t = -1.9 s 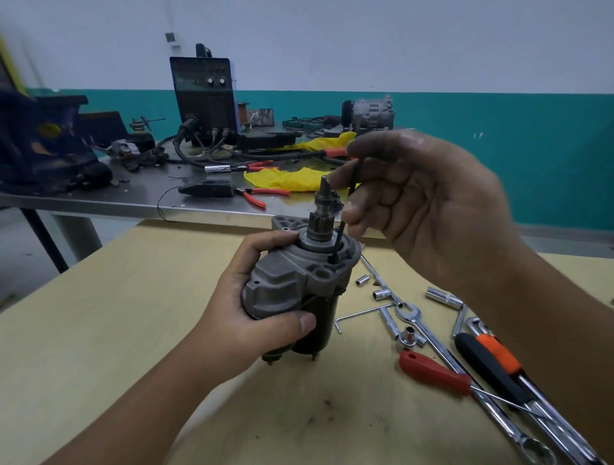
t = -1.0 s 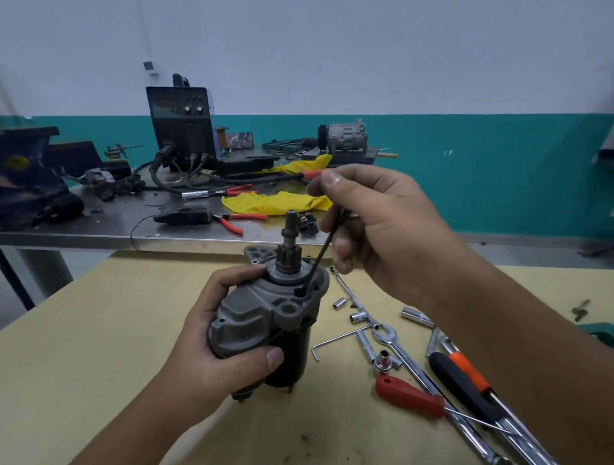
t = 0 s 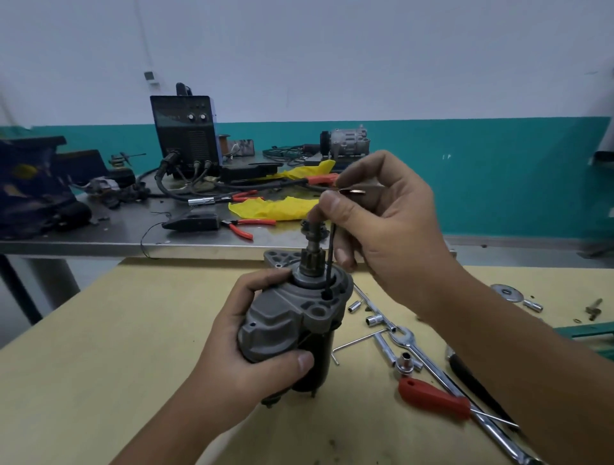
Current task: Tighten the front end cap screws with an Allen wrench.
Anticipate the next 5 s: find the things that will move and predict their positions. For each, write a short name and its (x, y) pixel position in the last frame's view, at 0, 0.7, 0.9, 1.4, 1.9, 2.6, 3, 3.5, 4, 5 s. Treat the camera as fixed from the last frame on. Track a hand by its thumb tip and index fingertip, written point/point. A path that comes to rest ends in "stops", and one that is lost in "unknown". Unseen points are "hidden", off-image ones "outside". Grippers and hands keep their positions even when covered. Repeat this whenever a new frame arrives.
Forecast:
starter motor with grey end cap: (296, 321) (297, 318) (296, 320) (295, 318) (295, 319) (295, 318) (293, 318) (291, 322) (292, 323) (307, 315)
black Allen wrench: (331, 240) (355, 237) (354, 239) (334, 241) (325, 241) (331, 246) (332, 246) (322, 240) (325, 246) (337, 254)
left hand: (307, 364)/(294, 280) (306, 358)/(292, 280) (305, 359)/(286, 278) (304, 361)/(290, 279) (305, 362)/(285, 279) (304, 359)/(289, 279) (299, 355)/(284, 278) (298, 358)/(277, 281) (315, 374)/(278, 272) (298, 320)/(281, 277)
right hand: (326, 200)/(342, 194) (336, 187)/(374, 203) (338, 182)/(338, 185) (332, 190)/(365, 198) (349, 177)/(312, 196) (322, 196)/(347, 214) (323, 194)/(356, 204) (318, 183)/(320, 209) (312, 185)/(307, 218) (316, 221)/(298, 234)

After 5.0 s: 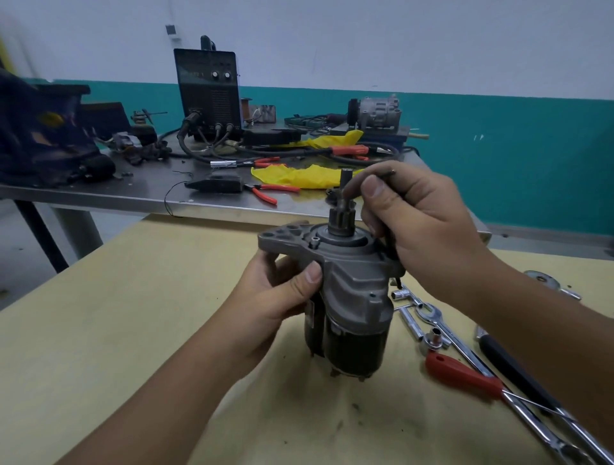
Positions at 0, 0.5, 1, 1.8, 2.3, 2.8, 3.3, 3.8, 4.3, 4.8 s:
starter motor with grey end cap: (342, 280) (362, 302) (331, 284) (325, 283) (325, 283) (324, 283) (321, 282) (317, 282) (323, 283) (327, 285)
black Allen wrench: (386, 216) (411, 211) (391, 175) (378, 202) (360, 200) (341, 203) (340, 197) (349, 198) (355, 201) (360, 199)
left hand: (335, 283)/(313, 240) (374, 326)/(351, 266) (346, 298)/(298, 229) (346, 313)/(298, 243) (344, 315)/(297, 241) (344, 312)/(289, 239) (340, 308)/(287, 238) (335, 309)/(281, 242) (341, 312)/(288, 238) (345, 315)/(293, 237)
right hand: (364, 178)/(345, 191) (387, 192)/(379, 203) (392, 109)/(374, 129) (410, 135)/(384, 164) (362, 169)/(341, 146) (330, 197)/(324, 195) (325, 217)/(335, 208) (332, 215)/(339, 210) (337, 229)/(341, 219) (335, 238)/(348, 219)

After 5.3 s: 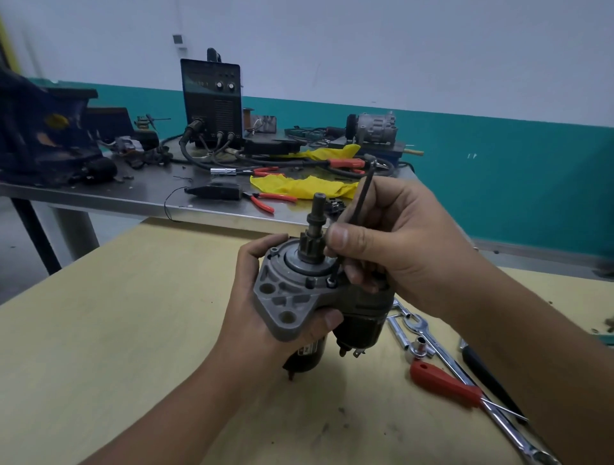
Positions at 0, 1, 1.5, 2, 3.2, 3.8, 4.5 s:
black Allen wrench: (356, 215) (352, 214) (361, 217) (358, 221) (356, 218) (352, 224) (362, 226)
left hand: (334, 317)/(287, 244) (328, 316)/(282, 244) (332, 319)/(286, 246) (335, 328)/(291, 251) (317, 312)/(278, 247) (323, 311)/(285, 245) (324, 313)/(286, 247)
right hand: (332, 237)/(346, 232) (336, 231)/(329, 223) (346, 226)/(330, 215) (339, 232)/(335, 219) (338, 228)/(329, 215) (345, 241)/(333, 218) (341, 247)/(351, 239)

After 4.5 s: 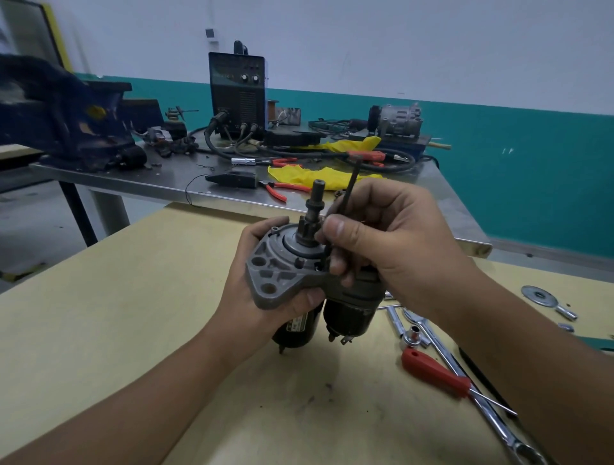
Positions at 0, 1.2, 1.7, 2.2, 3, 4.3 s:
starter motor with grey end cap: (308, 274) (308, 275) (308, 274) (311, 274) (311, 274) (323, 280)
black Allen wrench: (342, 207) (342, 203) (349, 209) (340, 206) (343, 207) (353, 218)
left hand: (313, 292)/(283, 230) (317, 296)/(285, 232) (316, 297)/(285, 231) (317, 294)/(288, 232) (317, 296)/(287, 229) (330, 293)/(302, 219)
right hand: (322, 227)/(331, 219) (332, 221)/(321, 205) (331, 213)/(322, 203) (327, 211)/(323, 211) (346, 188)/(337, 140) (363, 169)/(374, 169)

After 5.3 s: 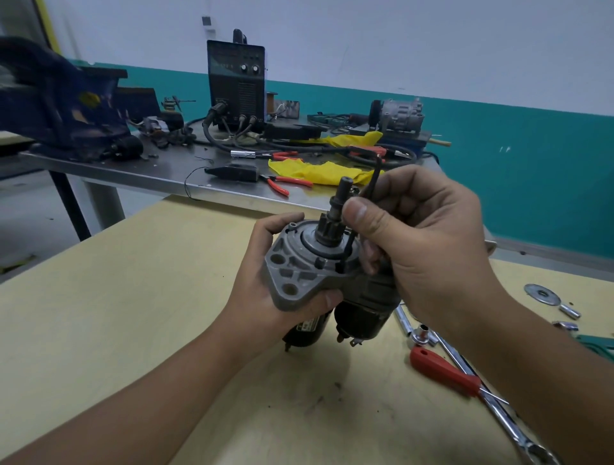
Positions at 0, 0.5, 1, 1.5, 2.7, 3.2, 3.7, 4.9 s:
black Allen wrench: (363, 205) (364, 207) (358, 202) (364, 205) hidden hidden (381, 178) (367, 205)
left hand: (329, 292)/(301, 225) (324, 294)/(293, 227) (325, 292)/(294, 227) (324, 291)/(296, 226) (325, 290)/(292, 221) (321, 286)/(288, 222) (322, 289)/(290, 225) (325, 292)/(295, 224)
right hand: (343, 209)/(362, 199) (344, 209)/(356, 218) (346, 215)/(336, 211) (338, 221)/(358, 230) unknown

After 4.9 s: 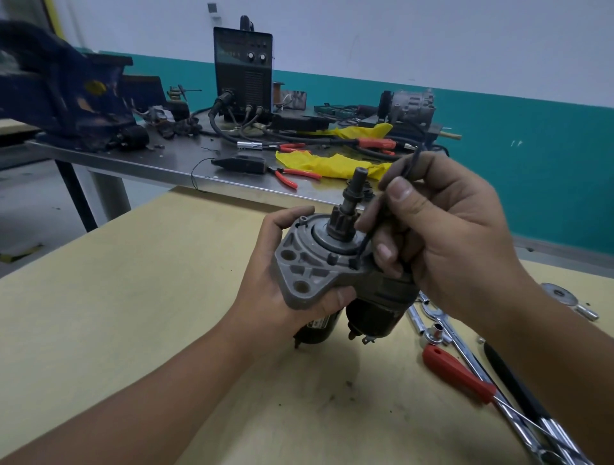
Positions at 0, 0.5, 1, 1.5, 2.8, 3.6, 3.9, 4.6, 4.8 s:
starter motor with grey end cap: (339, 272) (339, 272) (332, 269) (339, 272) (318, 267) (321, 267) (321, 266) (328, 262) (335, 266)
black Allen wrench: (389, 199) (382, 201) (375, 192) (380, 205) (328, 193) (349, 191) (355, 192) (374, 202) (386, 207)
left hand: (339, 290)/(308, 218) (340, 287)/(309, 215) (333, 289)/(303, 220) (338, 291)/(310, 217) (330, 288)/(287, 214) (334, 294)/(294, 212) (344, 298)/(295, 215) (361, 295)/(291, 214) (370, 308)/(316, 221)
right hand: (388, 186)/(386, 188) (370, 207)/(368, 206) (360, 213)/(369, 161) (357, 124)/(374, 145) (318, 128)/(317, 148) (304, 129)/(365, 145) (321, 114)/(342, 148) (361, 128)/(374, 148) (378, 148)/(379, 169)

